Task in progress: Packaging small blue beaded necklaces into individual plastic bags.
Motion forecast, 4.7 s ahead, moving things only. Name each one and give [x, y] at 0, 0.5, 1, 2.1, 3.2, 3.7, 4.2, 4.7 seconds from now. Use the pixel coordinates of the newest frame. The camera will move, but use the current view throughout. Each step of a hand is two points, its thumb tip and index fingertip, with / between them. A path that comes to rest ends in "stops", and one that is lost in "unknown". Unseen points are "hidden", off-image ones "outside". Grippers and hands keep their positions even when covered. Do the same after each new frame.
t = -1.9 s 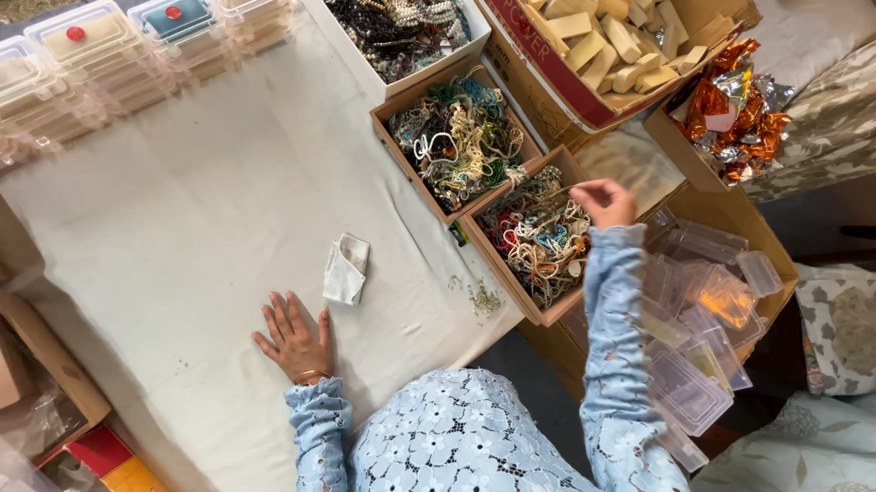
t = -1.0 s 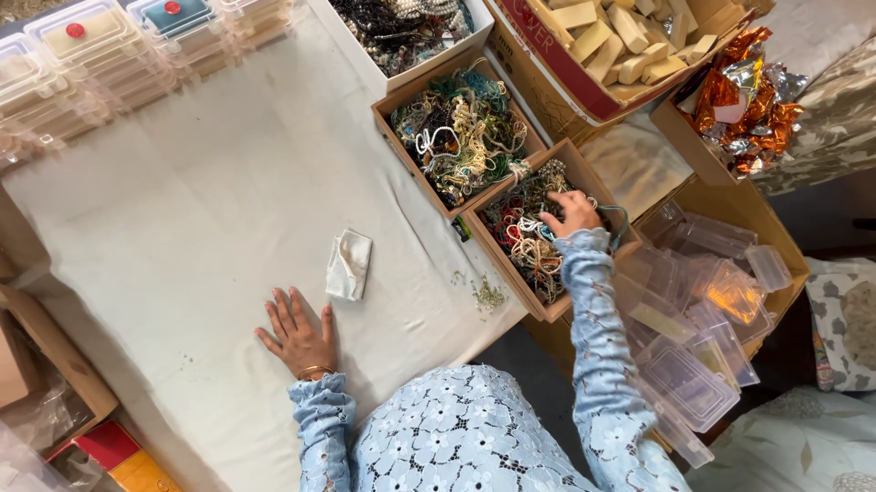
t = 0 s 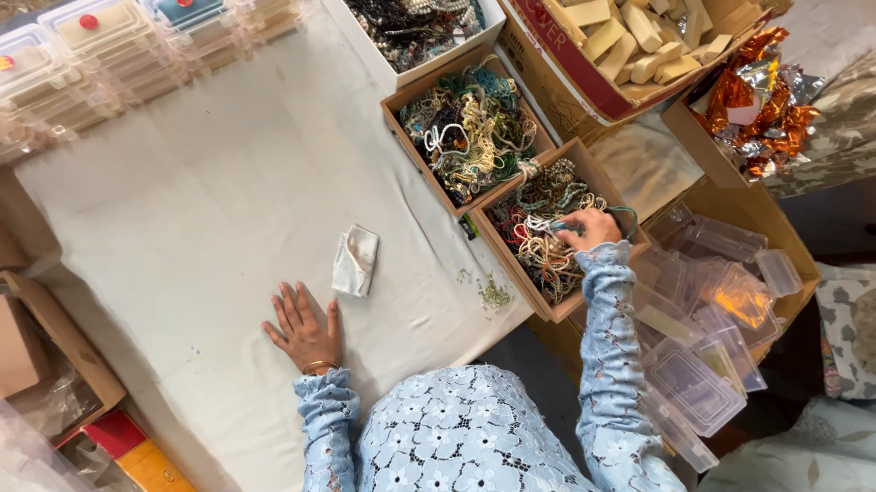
blue beaded necklace with cord: [558, 225] [597, 213] [565, 221] [618, 202] [710, 234] [380, 324] [388, 322] [373, 326]
left hand: [334, 302]/[296, 283] [335, 300]/[298, 282] [336, 301]/[298, 282] [336, 302]/[298, 284] [335, 302]/[298, 285] [351, 304]/[387, 293] [375, 316]/[368, 291] [355, 315]/[347, 291]
right hand: [558, 234]/[564, 221] [631, 201]/[635, 187] [561, 242]/[563, 226] [637, 189]/[640, 173] [757, 202]/[737, 191] [407, 311]/[384, 287] [407, 334]/[402, 297] [514, 268]/[513, 253]

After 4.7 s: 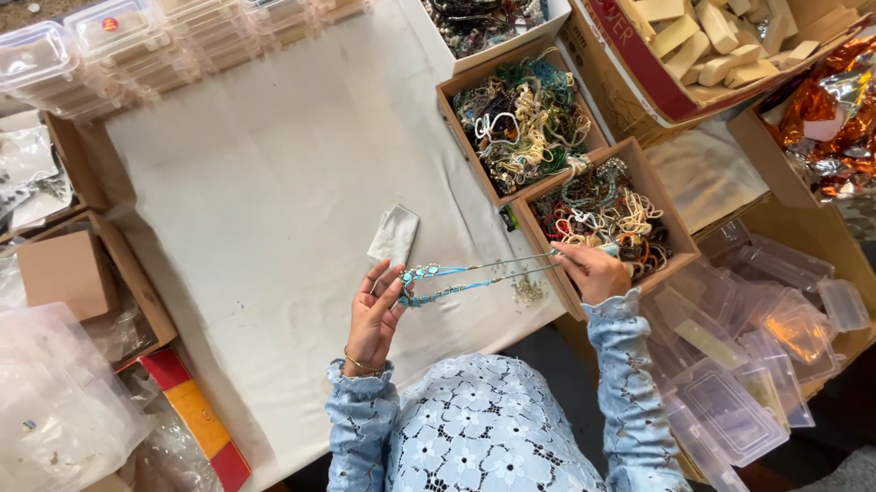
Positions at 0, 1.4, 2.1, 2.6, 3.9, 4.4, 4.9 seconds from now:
blue beaded necklace with cord: [415, 284] [360, 302] [368, 294] [355, 298] [360, 292] [321, 266] [310, 239]
left hand: [394, 286]/[389, 262] [348, 307]/[321, 278] [328, 326]/[296, 307] [308, 332]/[278, 314] [356, 295]/[351, 287] [270, 285]/[254, 264] [249, 272]/[238, 251]
right hand: [555, 259]/[555, 244] [393, 294]/[363, 304] [408, 281]/[403, 268] [413, 260]/[403, 262] [361, 270]/[349, 285] [364, 265]/[353, 252] [359, 211]/[352, 195]

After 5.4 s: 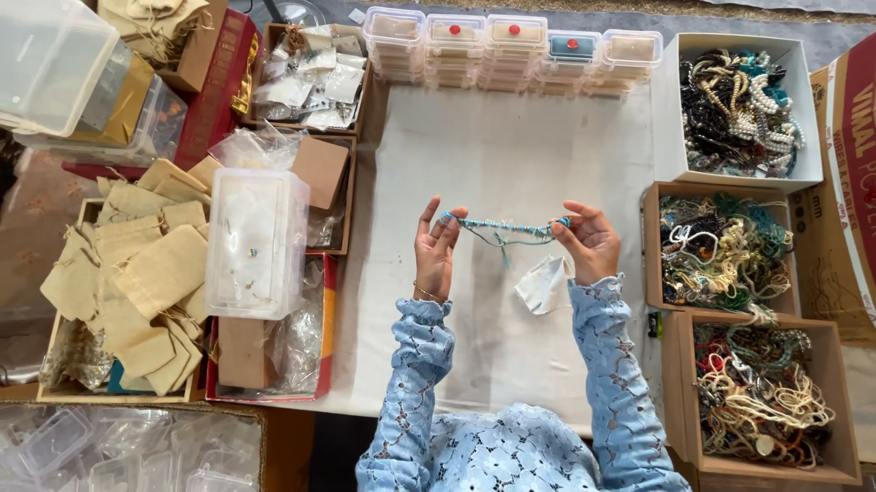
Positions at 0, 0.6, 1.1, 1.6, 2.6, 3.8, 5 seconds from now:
blue beaded necklace with cord: [504, 227] [505, 222] [494, 228] [499, 226] [504, 236] [515, 244] [485, 280]
left hand: [453, 223]/[438, 198] [450, 216]/[441, 201] [434, 220]/[433, 199] [469, 230]/[455, 209] [466, 229]/[446, 214] [502, 247]/[509, 246] [467, 295]/[455, 270]
right hand: [555, 225]/[568, 202] [556, 223]/[558, 207] [551, 227]/[548, 218] [546, 220]/[546, 210] [550, 228]/[554, 221] [539, 228]/[509, 225] [530, 267]/[528, 260]

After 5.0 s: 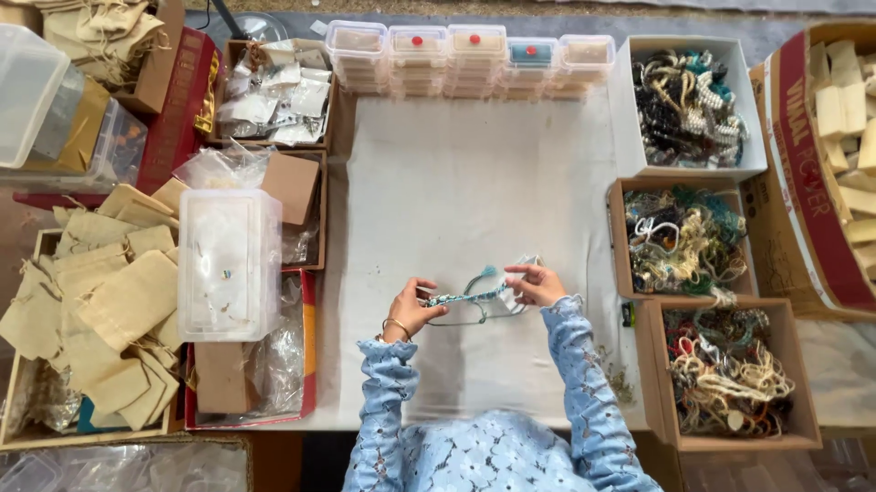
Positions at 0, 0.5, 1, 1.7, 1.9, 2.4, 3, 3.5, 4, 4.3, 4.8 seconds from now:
blue beaded necklace with cord: [465, 297] [465, 231] [454, 230] [449, 225] [436, 242] [447, 260] [425, 272] [430, 277] [425, 279] [453, 271] [496, 289]
small white cloth: [517, 290] [517, 290] [498, 272] [495, 258] [495, 258] [495, 258] [474, 270] [531, 256] [529, 251] [527, 247] [524, 240]
left hand: [448, 313]/[434, 289] [448, 280]/[429, 259] [465, 300]/[473, 291] [440, 242]/[441, 234] [425, 255]/[420, 247] [445, 259]/[445, 248] [412, 235]/[412, 229] [416, 248]/[419, 242] [400, 251]/[410, 241] [414, 256]/[414, 251] [467, 300]/[457, 295]
right hand: [507, 281]/[504, 274] [506, 267]/[516, 244] [487, 296]/[495, 270] [491, 304]/[488, 286] [500, 287]/[500, 282] [508, 258]/[494, 253] [502, 274]/[507, 256] [556, 273]/[552, 265] [455, 286]/[448, 272] [499, 283]/[500, 275] [521, 256]/[547, 245]

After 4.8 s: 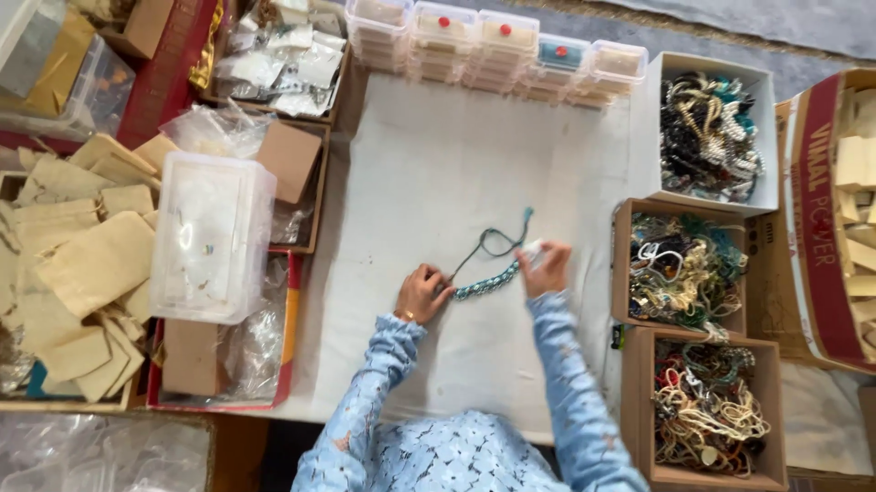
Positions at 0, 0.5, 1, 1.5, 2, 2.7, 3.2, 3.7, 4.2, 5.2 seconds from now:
blue beaded necklace with cord: [486, 284] [486, 281] [502, 268] [500, 267] [494, 273] [478, 295] stops
small white cloth: [534, 253] [512, 276] [485, 285] [471, 293] [461, 293] [488, 294] [490, 290] [492, 288] [488, 290] [526, 292]
right hand: [517, 252]/[545, 244] [506, 284]/[492, 271] [479, 299]/[466, 285] [478, 300]/[462, 285] [478, 306]/[467, 287] [502, 298]/[492, 281] [502, 299]/[492, 283] [504, 300]/[499, 280] [501, 295]/[497, 273] [529, 299]/[526, 282]

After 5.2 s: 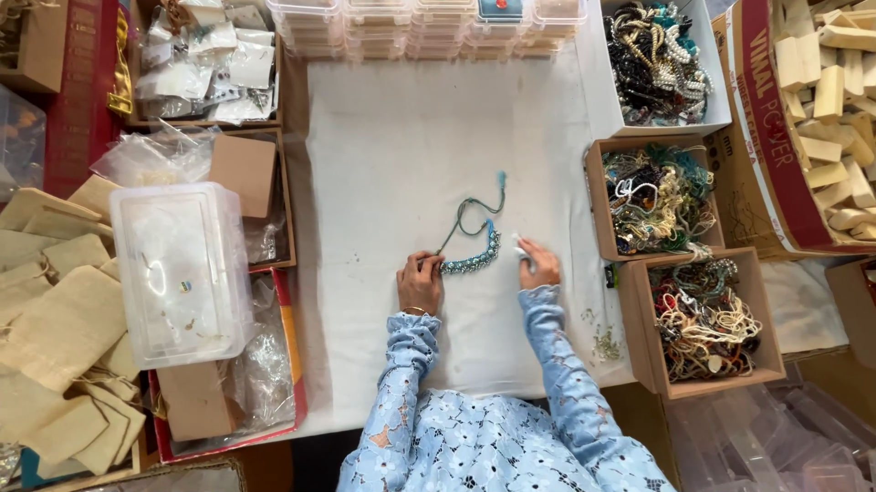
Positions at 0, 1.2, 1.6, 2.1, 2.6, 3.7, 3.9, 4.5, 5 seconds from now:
blue beaded necklace with cord: [475, 260] [474, 256] [483, 249] [471, 252] [447, 249] [471, 139] [472, 137] [466, 140] [479, 144]
small white cloth: [521, 250] [523, 253] [450, 267] [539, 258] [549, 265] hidden hidden hidden hidden
left hand: [440, 265]/[440, 259] [436, 265]/[437, 258] [432, 262]/[432, 254] [452, 273]/[439, 255] [446, 249]/[438, 243] [398, 152]/[393, 126] [395, 151]/[388, 125] [389, 156]/[376, 132] [400, 152]/[397, 131]
right hand: [524, 258]/[518, 242] [529, 257]/[516, 241] [461, 279]/[444, 262] [519, 261]/[535, 241] [462, 256]/[463, 250] [550, 137]/[557, 125] [554, 135]/[563, 124] [549, 136]/[560, 125] [558, 138]/[566, 127]

